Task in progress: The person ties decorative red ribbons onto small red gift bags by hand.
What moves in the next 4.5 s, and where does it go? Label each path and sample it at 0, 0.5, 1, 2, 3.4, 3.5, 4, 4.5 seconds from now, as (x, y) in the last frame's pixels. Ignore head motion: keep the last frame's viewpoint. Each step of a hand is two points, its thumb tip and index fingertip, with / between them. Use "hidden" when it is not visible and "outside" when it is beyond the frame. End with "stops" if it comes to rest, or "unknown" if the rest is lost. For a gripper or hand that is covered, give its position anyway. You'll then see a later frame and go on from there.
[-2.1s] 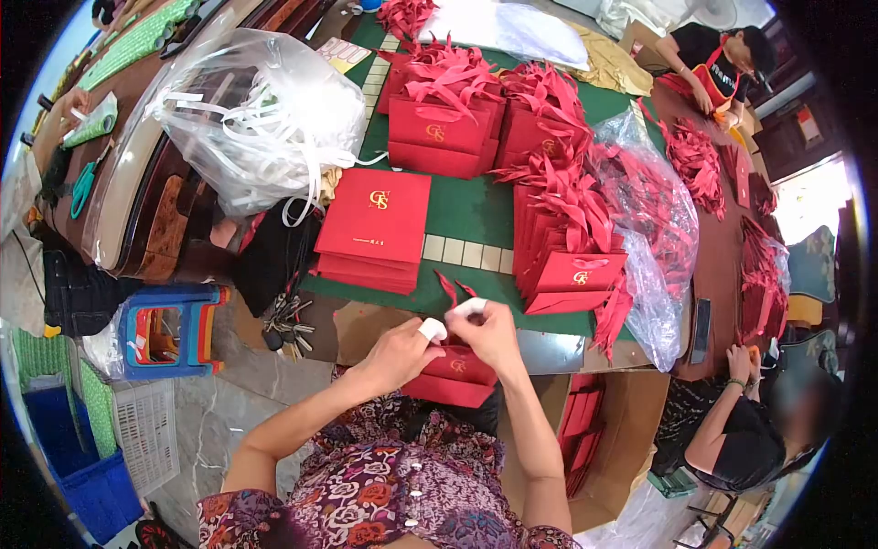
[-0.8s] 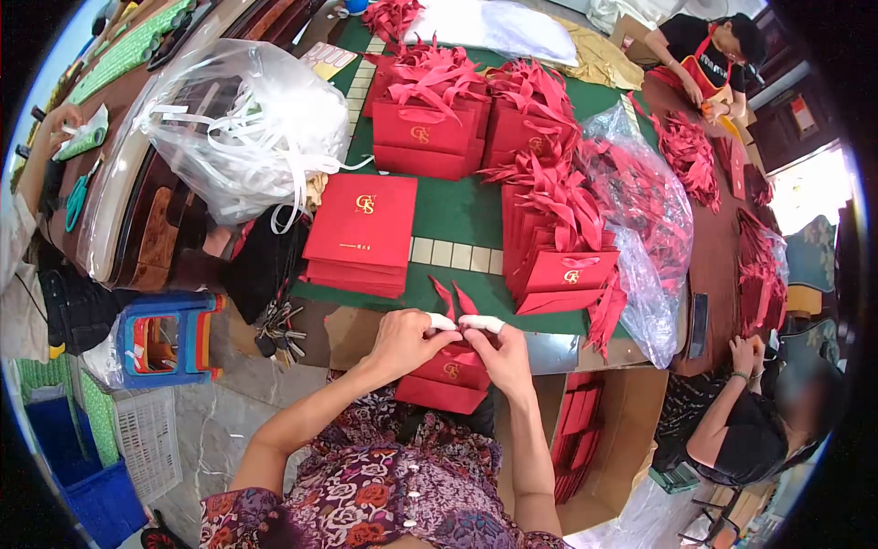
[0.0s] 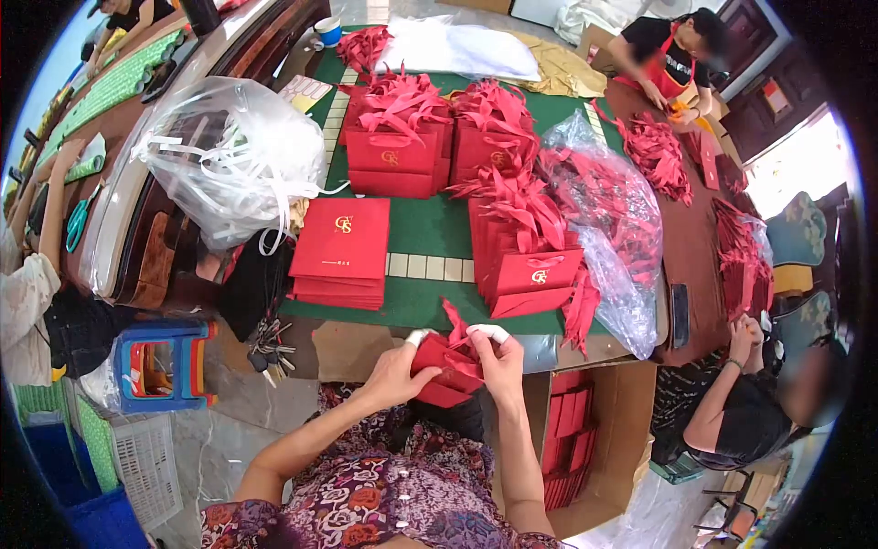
red gift bag with gold logo: (446, 369) (441, 422) (487, 337) (534, 273) (537, 292) stops
red gift bag with gold logo: (340, 239) (340, 239) (340, 239) (340, 239) (408, 321) (417, 343) (414, 355) (424, 356)
red satin ribbon: hidden hidden hidden hidden hidden hidden (579, 318) (508, 355)
left hand: (439, 366)/(421, 326) (431, 414)/(423, 383) (462, 333)/(452, 301) unknown
right hand: (474, 333)/(467, 329) (508, 325)/(505, 316) (531, 350)/(545, 318) (527, 297)/(580, 277) (451, 351)/(451, 361) (459, 372)/(460, 377) (564, 343)/(563, 336) (456, 387)/(454, 376)

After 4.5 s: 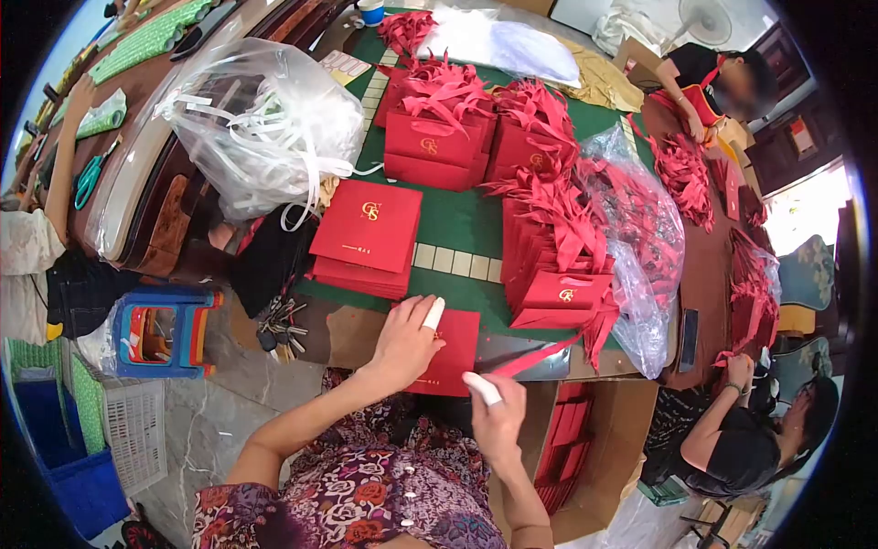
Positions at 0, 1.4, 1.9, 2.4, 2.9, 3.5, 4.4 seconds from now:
red gift bag with gold logo: (442, 353) (441, 363) (431, 369) (441, 377) (441, 363) (429, 351) (429, 351)
red satin ribbon: (528, 361) (529, 358) (538, 361) (536, 354) (498, 353) (456, 354) (470, 356)
left hand: (440, 342)/(439, 304) (442, 348)/(445, 333) (443, 360)/(448, 354) (450, 373)/(454, 367) (452, 334)/(455, 318) (438, 407)/(447, 391) (407, 388)/(409, 374)
right hand: (472, 388)/(473, 376) (458, 344)/(462, 336) (461, 346)/(460, 338) (474, 324)/(475, 319) (545, 365)/(551, 352) (452, 366)/(456, 363) (416, 398)/(419, 385)

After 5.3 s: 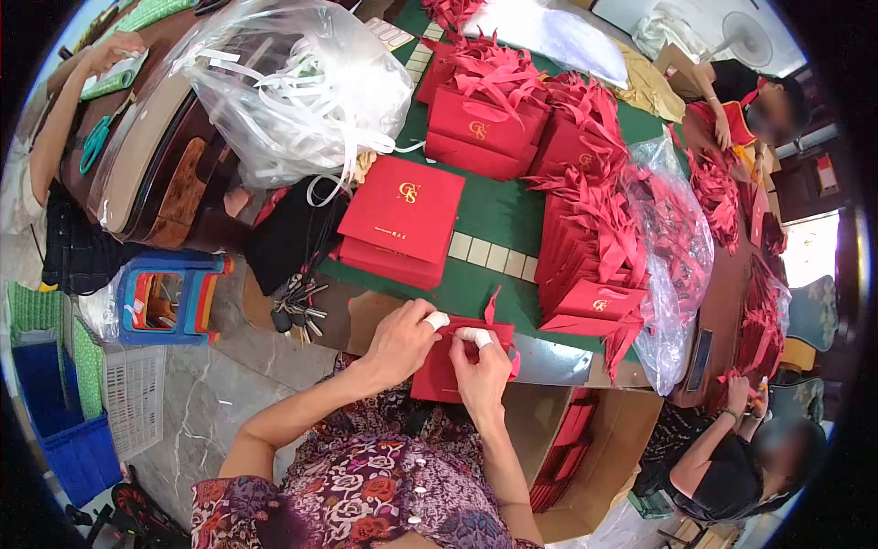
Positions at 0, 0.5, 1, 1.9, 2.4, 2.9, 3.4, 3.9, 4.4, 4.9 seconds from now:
red gift bag with gold logo: (453, 361) (452, 362) (461, 366) (459, 376) (455, 380) (456, 379) (465, 379) (487, 374) (450, 367) (445, 351)
red satin ribbon: (512, 360) (513, 359) (486, 337) (470, 376) (477, 367) (475, 367) (482, 365) (508, 364) (519, 319) (486, 294)
left hand: (438, 339)/(439, 321) (439, 331)/(439, 323) (456, 347)/(448, 329) (455, 348)/(453, 339) (468, 331)/(455, 314) (478, 324)/(469, 319) (485, 332)/(483, 327) (468, 387)/(467, 346) (421, 381)/(418, 351) (443, 400)/(469, 384)
right hand: (458, 340)/(463, 332) (452, 341)/(460, 335) (479, 331)/(483, 322) (461, 328)/(462, 327) (500, 317)/(512, 319) (496, 320)/(498, 311) (496, 322)/(494, 317) (552, 333)/(550, 331) (557, 333)/(559, 316) (607, 373)/(616, 372)

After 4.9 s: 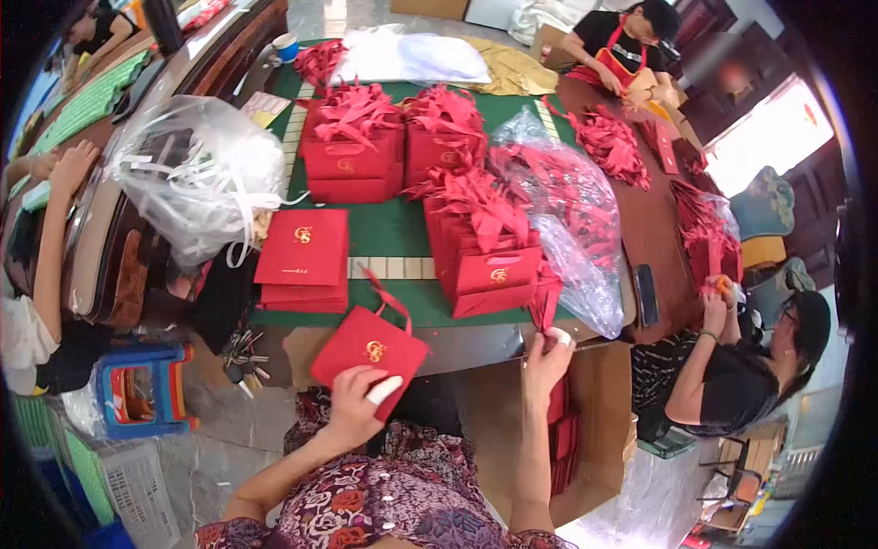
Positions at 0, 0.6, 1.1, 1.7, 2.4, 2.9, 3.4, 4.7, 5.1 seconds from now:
red gift bag with gold logo: (369, 358) (387, 357) (385, 351) (401, 363) (401, 364) (404, 364) (406, 369) (398, 357) (386, 352)
red satin ribbon: (543, 310) (501, 334) (473, 340) (485, 337) (481, 341) (482, 343) (428, 366) (426, 353) (433, 353)
left hand: (384, 404)/(397, 380) (430, 395)/(433, 360) (421, 375)/(423, 364) (403, 352)/(397, 321) (399, 347)/(403, 335) (397, 346)/(401, 334) (413, 358)/(409, 345) (405, 330)/(397, 313) (408, 375)/(407, 363)
right hand: (542, 336)/(550, 332) (484, 366)/(487, 359) (431, 375)/(433, 360) (429, 343)/(427, 336) (417, 345)/(422, 338) (417, 345)/(422, 336) (422, 341)/(420, 333) (465, 381)/(469, 377) (457, 382)/(459, 385)

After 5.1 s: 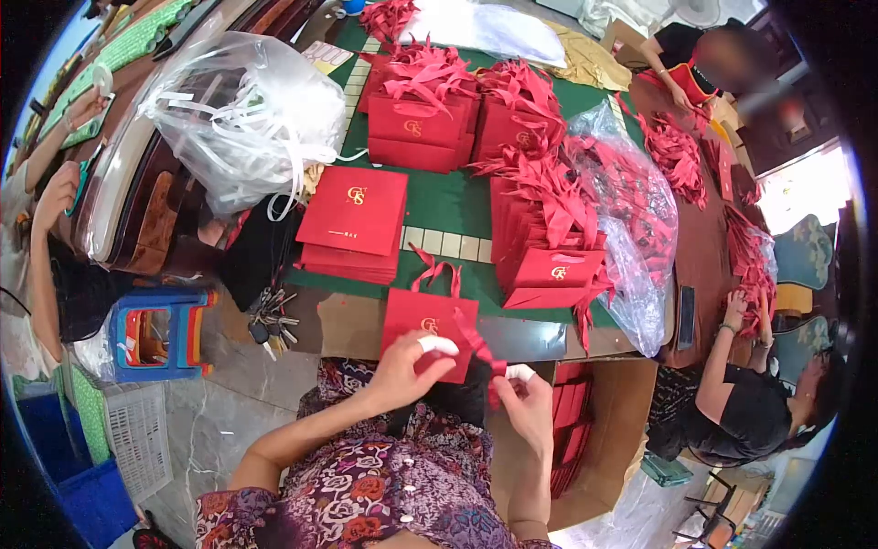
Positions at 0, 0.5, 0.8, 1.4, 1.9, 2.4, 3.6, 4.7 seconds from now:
red gift bag with gold logo: (429, 334) (429, 334) (429, 334) (423, 332) (432, 343) (433, 344) (441, 352) (429, 359)
red satin ribbon: (477, 343) (466, 348) (466, 338) (449, 311) (485, 332) (482, 332) (451, 362) (446, 356)
left hand: (450, 364)/(451, 351) (449, 397)/(454, 394) (433, 400)/(442, 398) (397, 322)/(390, 290) (414, 325)/(413, 304) (412, 320)/(415, 311) (430, 343)/(426, 331) (431, 311)/(424, 306)
right hand: (497, 378)/(498, 380) (473, 360)/(484, 353) (436, 399)/(430, 380) (430, 323)/(437, 314) (434, 324)/(439, 316) (429, 326)/(437, 321) (440, 322)/(444, 319) (466, 306)/(471, 305)

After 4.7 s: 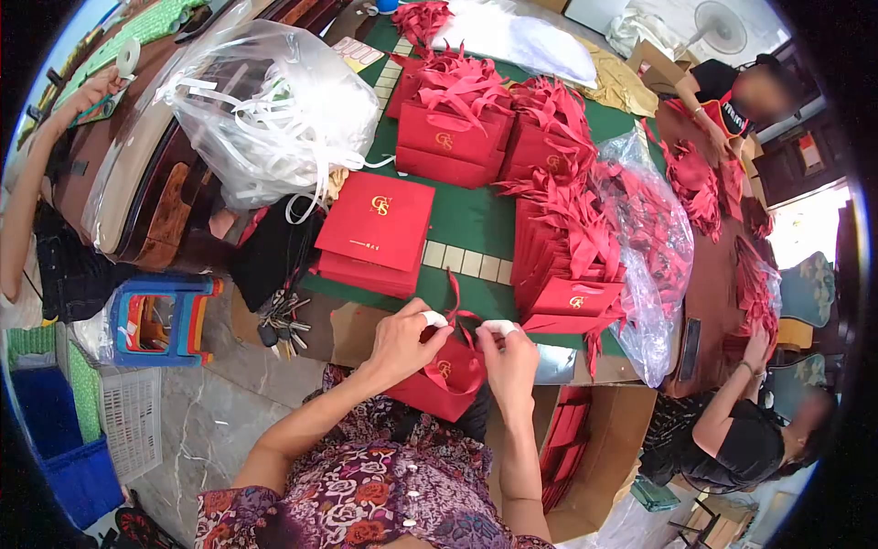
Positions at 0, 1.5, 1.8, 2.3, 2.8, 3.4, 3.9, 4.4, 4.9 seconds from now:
red gift bag with gold logo: (442, 377) (447, 407) (426, 421) (447, 412) (468, 290) (473, 273) (472, 240) stops
flat red gift bag with gold logo: (376, 220) (376, 220) (376, 220) (376, 220) (376, 220) (376, 220) (376, 220) (376, 220) (405, 243)
red satin ribbon: (457, 298) (479, 353) (455, 353) (470, 317) (469, 199) (458, 191) stops
red satin ribbon: (460, 376) (494, 362) (485, 355) (476, 324) (469, 208) (462, 201) (475, 199) stops
left hand: (448, 330)/(441, 324) (420, 386)/(422, 361) (405, 393)/(408, 368) (424, 376)/(423, 351) (462, 353)/(465, 306) (463, 346)/(476, 304) (465, 327)/(469, 286) (425, 337)/(431, 314) (372, 322)/(363, 281)
right hand: (483, 328)/(488, 327) (520, 319)/(520, 315) (518, 328)/(526, 311) (456, 329)/(435, 313) (463, 208)/(469, 210) (461, 202)/(469, 196) (469, 253)/(488, 223) (456, 301)/(465, 280) (434, 299)/(440, 275)

